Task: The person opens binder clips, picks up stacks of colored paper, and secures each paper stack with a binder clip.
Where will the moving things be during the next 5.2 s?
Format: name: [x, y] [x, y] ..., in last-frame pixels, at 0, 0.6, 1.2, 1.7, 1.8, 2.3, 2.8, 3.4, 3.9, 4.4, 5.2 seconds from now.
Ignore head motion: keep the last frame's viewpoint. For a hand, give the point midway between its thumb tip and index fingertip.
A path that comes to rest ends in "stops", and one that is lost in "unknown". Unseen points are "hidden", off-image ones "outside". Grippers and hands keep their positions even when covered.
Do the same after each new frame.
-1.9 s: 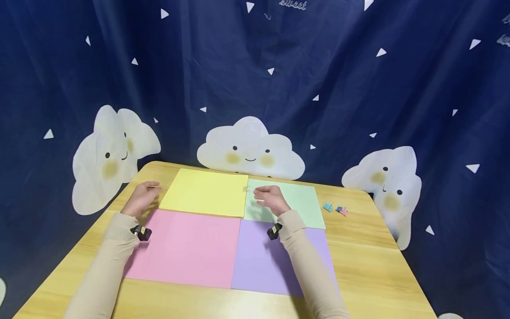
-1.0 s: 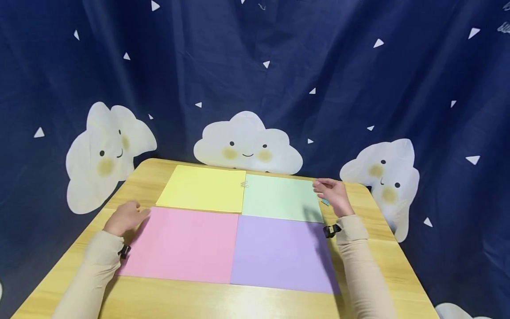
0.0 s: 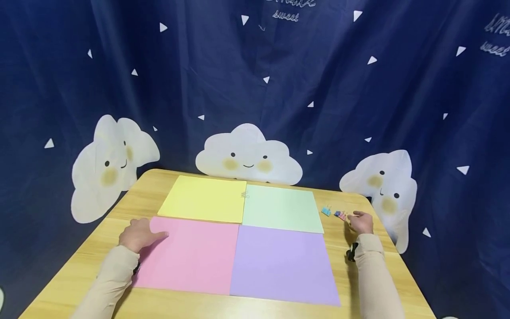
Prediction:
pink binder clip: [343, 216] [342, 216] [339, 218] [342, 220] [343, 220] [346, 226] [344, 231] stops
left hand: [153, 233] [152, 237] [149, 238] [148, 238] [148, 238] [141, 236] [137, 235] [140, 243] unknown
right hand: [352, 215] [344, 218] [343, 219] [346, 219] [347, 219] [347, 221] [343, 226] [342, 228] [342, 230] stops

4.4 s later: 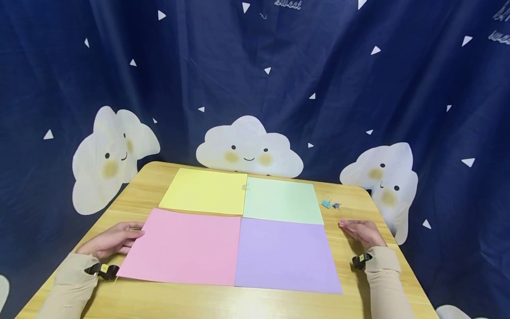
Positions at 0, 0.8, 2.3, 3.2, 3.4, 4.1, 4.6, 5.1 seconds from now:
pink paper stack: [186, 246] [188, 245] [188, 229] [198, 212] [201, 210] [209, 204] [216, 201] [225, 200]
left hand: [143, 233] [145, 232] [139, 219] [150, 206] [154, 204] [163, 199] [170, 195] [180, 192]

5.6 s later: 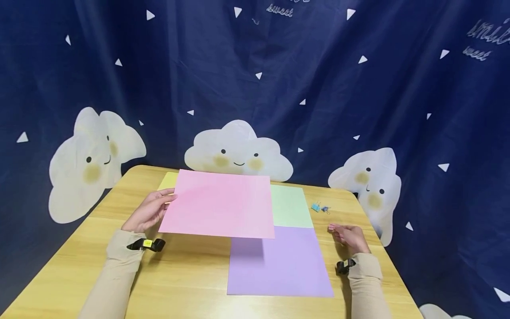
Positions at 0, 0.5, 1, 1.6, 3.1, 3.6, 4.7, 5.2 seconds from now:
pink binder clip: [331, 228] [323, 211] [313, 204] [302, 201] [281, 203] [279, 204] stops
right hand: [335, 228] [326, 213] [316, 203] [306, 201] [290, 203] [289, 204] stops

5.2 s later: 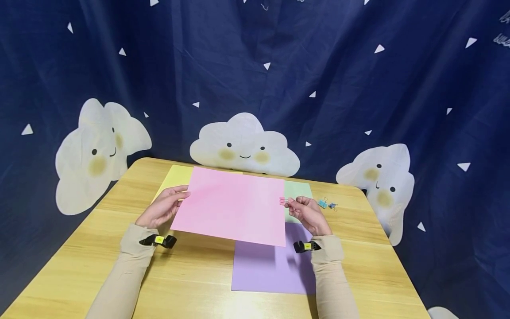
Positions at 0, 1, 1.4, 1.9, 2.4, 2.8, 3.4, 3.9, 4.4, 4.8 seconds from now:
right hand: [291, 202] [289, 201] [288, 200] [288, 199] [288, 199] [287, 199] [284, 197] [280, 202] stops

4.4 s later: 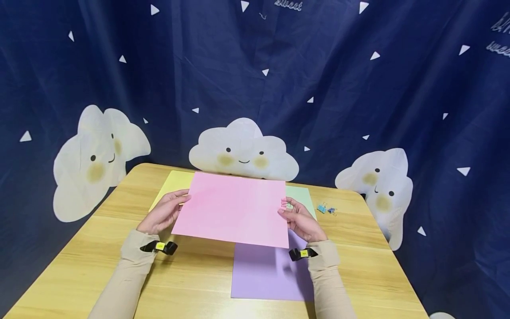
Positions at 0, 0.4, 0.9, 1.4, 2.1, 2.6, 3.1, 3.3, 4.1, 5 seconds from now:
pink paper stack: [235, 208] [235, 209] [237, 208] [239, 207] [239, 207] [238, 208] [236, 209] [233, 209] [214, 211] [195, 225]
pink binder clip: [284, 203] [284, 203] [285, 202] [287, 202] [286, 202] [286, 203] [285, 204] [282, 203] [263, 204] [244, 213]
left hand: [190, 195] [190, 194] [193, 196] [193, 197] [194, 197] [194, 197] [189, 199] [186, 199] [164, 204] [146, 215]
right hand: [278, 207] [278, 207] [280, 205] [280, 205] [281, 207] [281, 207] [279, 208] [276, 207] [259, 208] [241, 219]

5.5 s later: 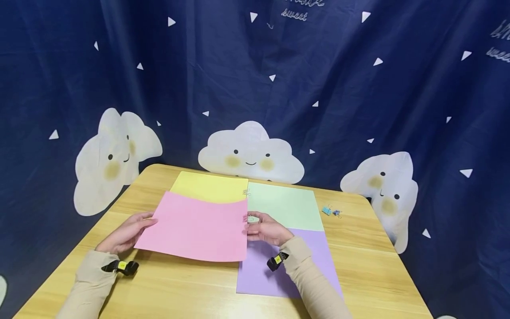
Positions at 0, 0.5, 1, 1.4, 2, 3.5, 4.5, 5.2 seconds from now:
pink paper stack: [198, 229] [196, 235] [195, 238] [194, 241] [192, 247] stops
pink binder clip: [245, 218] [242, 224] [240, 228] [241, 231] [240, 236] stops
left hand: [153, 218] [152, 223] [150, 228] [149, 230] [148, 236] [140, 233] [130, 232] [132, 232]
right hand: [244, 222] [241, 227] [241, 232] [242, 234] [241, 240] [244, 236] stops

